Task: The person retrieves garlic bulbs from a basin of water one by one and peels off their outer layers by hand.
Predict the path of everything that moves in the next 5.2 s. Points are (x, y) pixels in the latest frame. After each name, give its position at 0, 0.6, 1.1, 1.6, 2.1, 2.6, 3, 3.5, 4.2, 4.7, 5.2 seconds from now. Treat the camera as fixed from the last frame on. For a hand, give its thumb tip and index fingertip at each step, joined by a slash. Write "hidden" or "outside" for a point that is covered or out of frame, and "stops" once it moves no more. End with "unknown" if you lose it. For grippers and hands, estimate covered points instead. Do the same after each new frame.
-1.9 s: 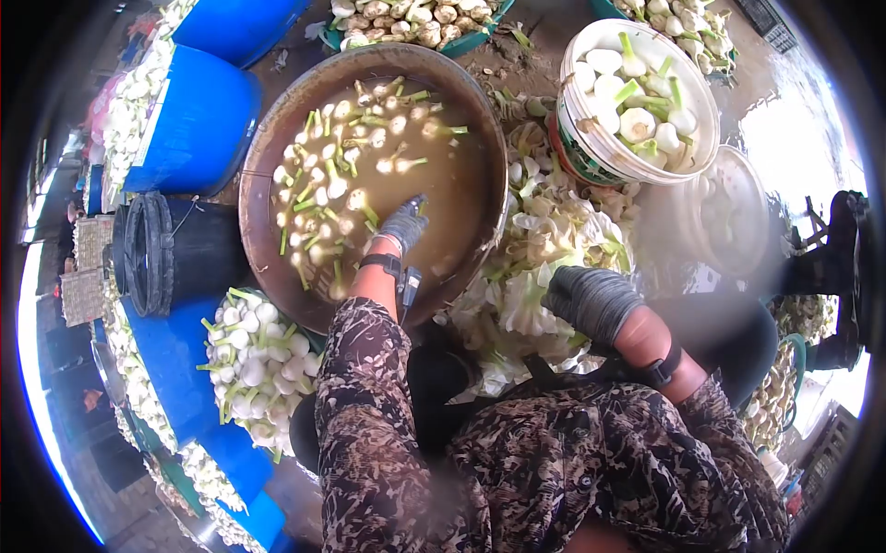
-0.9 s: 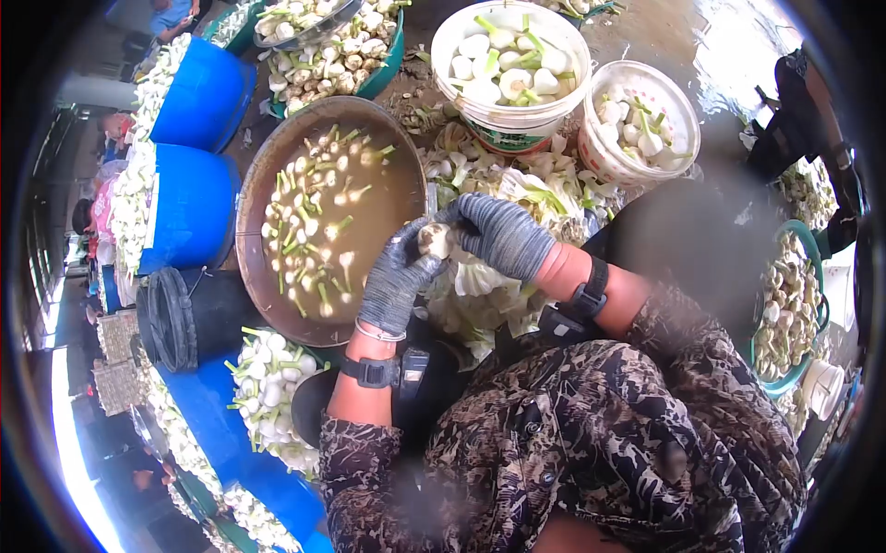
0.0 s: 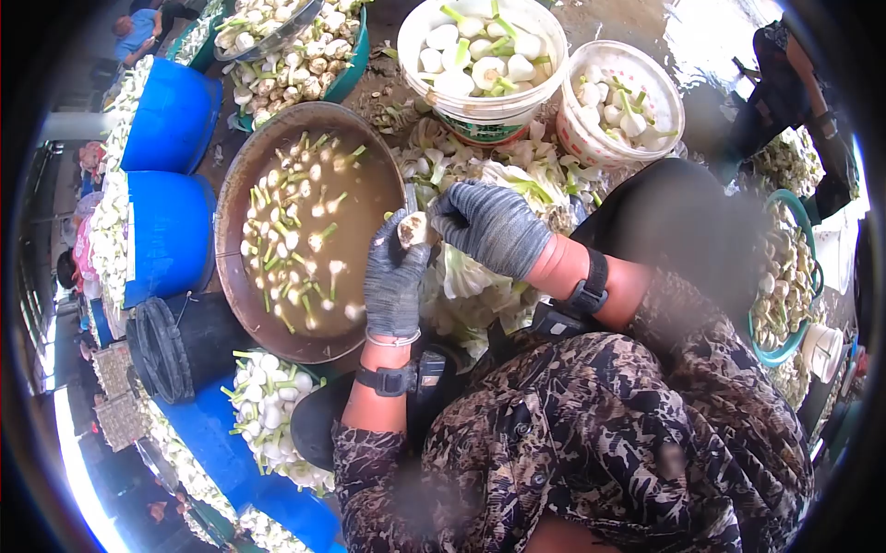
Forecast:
small garlic bulb with green stem: (413, 229) (419, 228) (407, 240) (425, 250) (429, 231) (564, 92) hidden hidden hidden hidden hidden
small garlic bulb with green stem: hidden hidden hidden hidden hidden hidden hidden (375, 266) (425, 224) (414, 231) (423, 232)
left hand: (425, 239)/(408, 211) (422, 236)/(411, 207) (408, 246)/(411, 217) (441, 262)/(429, 226) (410, 228)/(426, 212) (514, 99)/(529, 85) (369, 202)/(370, 202) (376, 268)/(377, 260) (423, 248)/(408, 211) (415, 241)/(406, 214) (430, 240)/(416, 218)
right hand: (443, 221)/(451, 217) (442, 218)/(453, 213) (446, 215)/(437, 198) (440, 236)/(443, 224) (448, 238)/(449, 240) (468, 287)/(459, 272) (472, 265)/(473, 253) (450, 267)/(450, 253) (427, 246)/(433, 217) (430, 246)/(432, 226) (444, 222)/(454, 214)

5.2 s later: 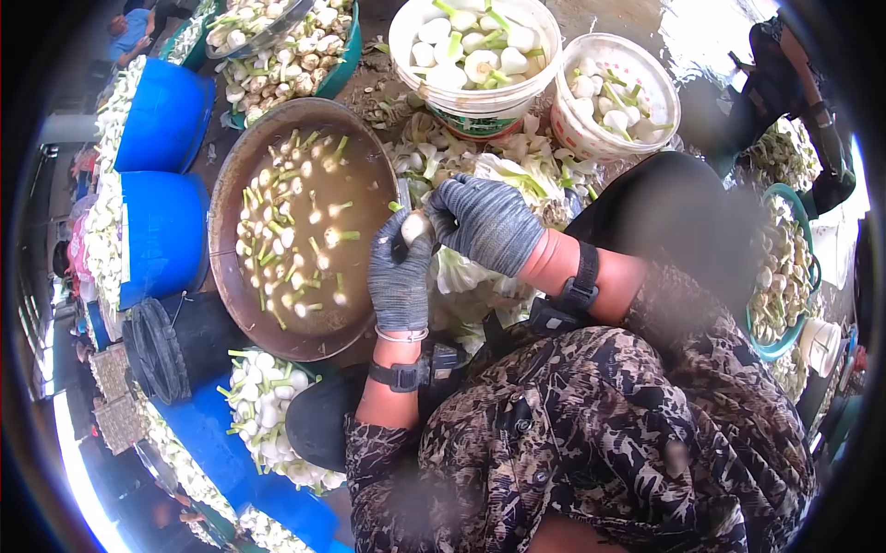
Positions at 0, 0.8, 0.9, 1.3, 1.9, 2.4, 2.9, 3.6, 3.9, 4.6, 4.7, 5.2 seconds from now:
small garlic bulb with green stem: (415, 227) (421, 246) (426, 250) (428, 241) (425, 238) (433, 192) hidden hidden hidden hidden hidden hidden
large garlic bulb with green stem: hidden hidden hidden hidden hidden hidden hidden hidden (367, 200) (406, 224) (411, 227) (416, 225)
left hand: (422, 235)/(408, 213) (438, 250)/(413, 209) (442, 255)/(413, 210) (440, 253)/(423, 215) (440, 243)/(423, 214) (453, 230)/(447, 204) (522, 101)/(492, 76) (380, 220)/(382, 233) (382, 214)/(364, 188) (415, 236)/(404, 210) (419, 237)/(401, 212) (423, 237)/(404, 209)
right hand: (437, 217)/(446, 208) (439, 237)/(442, 223) (441, 237)/(445, 226) (443, 226)/(446, 219) (443, 215)/(453, 208) (463, 186)/(468, 176) (468, 236)/(463, 224) (445, 250)/(443, 229) (418, 224)/(425, 196) (431, 238)/(424, 197) (437, 225)/(434, 204) (446, 187)/(452, 181)

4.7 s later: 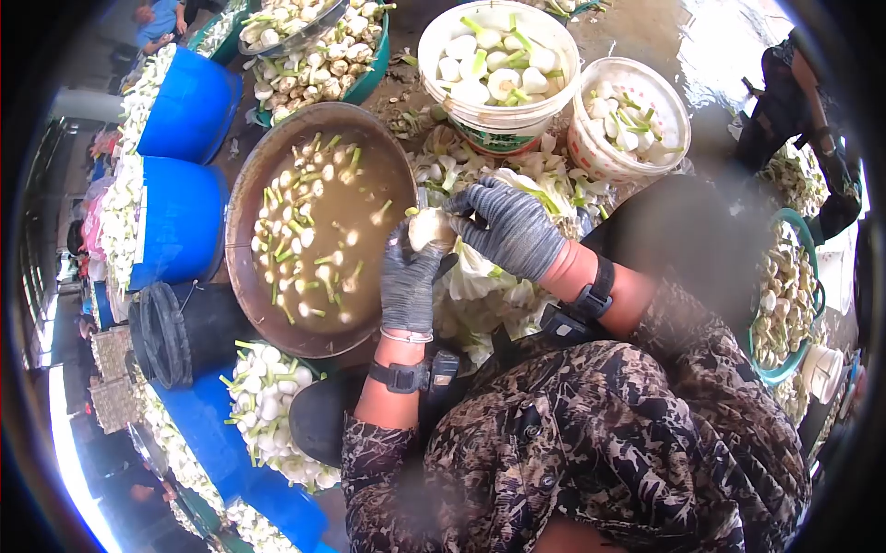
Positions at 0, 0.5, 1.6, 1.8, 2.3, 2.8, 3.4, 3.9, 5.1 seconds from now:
large garlic bulb with green stem: (431, 229) (435, 228) (425, 252) (427, 258) (441, 259) (436, 245) (448, 226) (446, 78) hidden
left hand: (438, 239)/(421, 215) (442, 239)/(425, 212) (408, 258)/(415, 222) (437, 266)/(428, 226) (462, 279)/(438, 227) (448, 265)/(422, 220) (440, 234)/(442, 202) (448, 82)/(450, 68) (365, 231)/(360, 211)
right hand: (456, 228)/(454, 209) (466, 194)/(472, 189) (480, 175)/(480, 163) (450, 243)/(442, 229) (454, 236)/(461, 232) (446, 254)/(454, 240) (489, 175)/(497, 189) (476, 258)/(485, 255) (434, 223)/(439, 216)

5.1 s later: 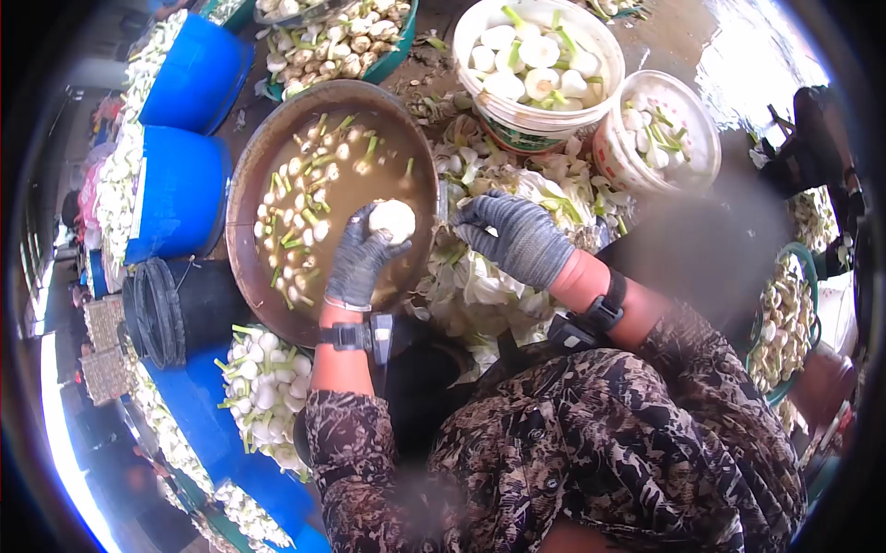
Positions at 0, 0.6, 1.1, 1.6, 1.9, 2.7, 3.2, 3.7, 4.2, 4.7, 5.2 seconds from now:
large garlic bulb with green stem: (392, 221) (466, 253) (437, 237) (456, 238) (455, 237) (451, 254) (444, 254) (446, 235) (450, 238) (446, 255) (464, 269)
left hand: (385, 230)/(380, 205) (467, 271)/(452, 225) (431, 249)/(420, 218) (448, 253)/(442, 215) (450, 253)/(441, 219) (462, 266)/(446, 226) (466, 270)/(430, 221) (444, 248)/(436, 222) (453, 251)/(437, 223) (427, 262)/(447, 219) (474, 278)/(490, 255)
right hand: (465, 232)/(471, 224) (496, 243)/(501, 232) (527, 171)/(529, 161) (484, 234)/(490, 224) (486, 237)/(490, 225) (527, 170)/(527, 168) (472, 251)/(471, 226) (468, 243)/(472, 220) (482, 227)/(492, 220) (509, 207)/(501, 193) (480, 254)/(486, 244)

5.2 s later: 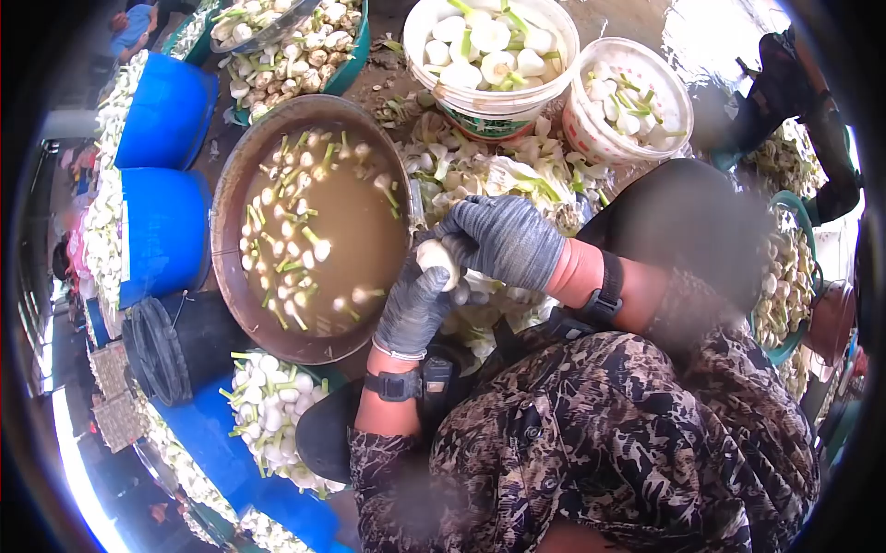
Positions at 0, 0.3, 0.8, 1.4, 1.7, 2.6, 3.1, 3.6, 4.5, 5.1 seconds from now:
large garlic bulb with green stem: (436, 263) (442, 265) (444, 263) (407, 248) (409, 123) hidden hidden hidden hidden hidden
white garlic bulb with green stem: hidden hidden hidden hidden hidden (361, 248) (400, 226) (429, 232) (427, 248) (446, 246)
left hand: (443, 270)/(462, 244) (464, 284)/(437, 226) (459, 274)/(428, 220) (397, 256)/(400, 213) (385, 129)/(408, 112) (362, 252)/(353, 240) (417, 232)/(391, 204) (444, 235)/(417, 209) (454, 261)/(438, 215) (467, 257)/(438, 203)
right hand: (450, 245)/(456, 234) (447, 243)/(451, 238) (445, 222)/(452, 222) (490, 170)/(496, 166) (479, 257)/(492, 246) (453, 256)/(462, 243) (437, 217)/(440, 210) (459, 221)/(468, 213) (450, 233)/(451, 222) (464, 196)/(469, 197)

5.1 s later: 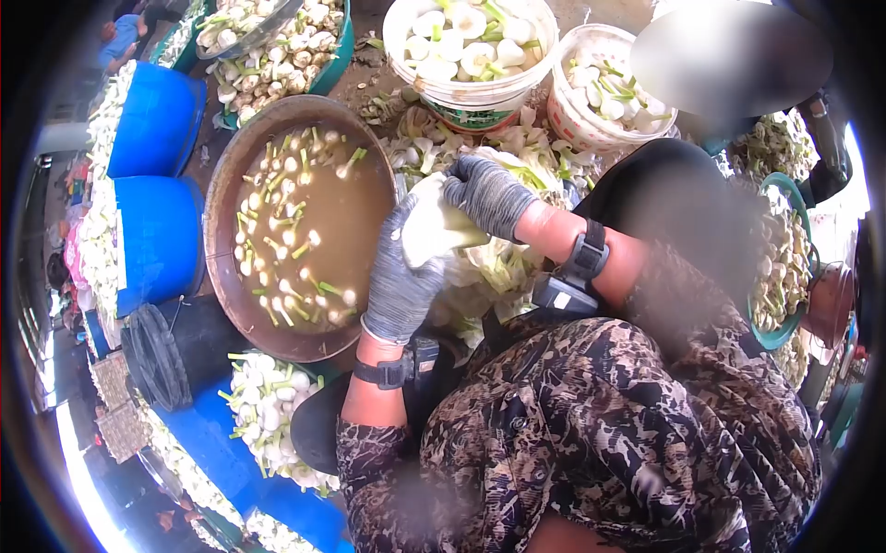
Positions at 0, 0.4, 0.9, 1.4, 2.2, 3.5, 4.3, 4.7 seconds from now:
white garlic bulb with green stem: (428, 235) (375, 196) hidden hidden hidden hidden hidden hidden
white garlic bulb with green stem: hidden hidden hidden (353, 288) (409, 226) (430, 238) (416, 178) hidden
left hand: (447, 244)/(416, 192) (359, 187)/(379, 183) (303, 217)/(309, 214) (355, 288)/(351, 274) (421, 235)/(394, 212) (439, 252)/(417, 204) (396, 164)/(422, 167) (425, 145)/(409, 132)
right hand: (445, 186)/(450, 187) (468, 272)/(469, 261) (456, 211)/(464, 200) (435, 240)/(444, 226) (437, 218)/(443, 206) (437, 211)/(444, 202) (479, 267)/(479, 263) (471, 268)/(472, 257)

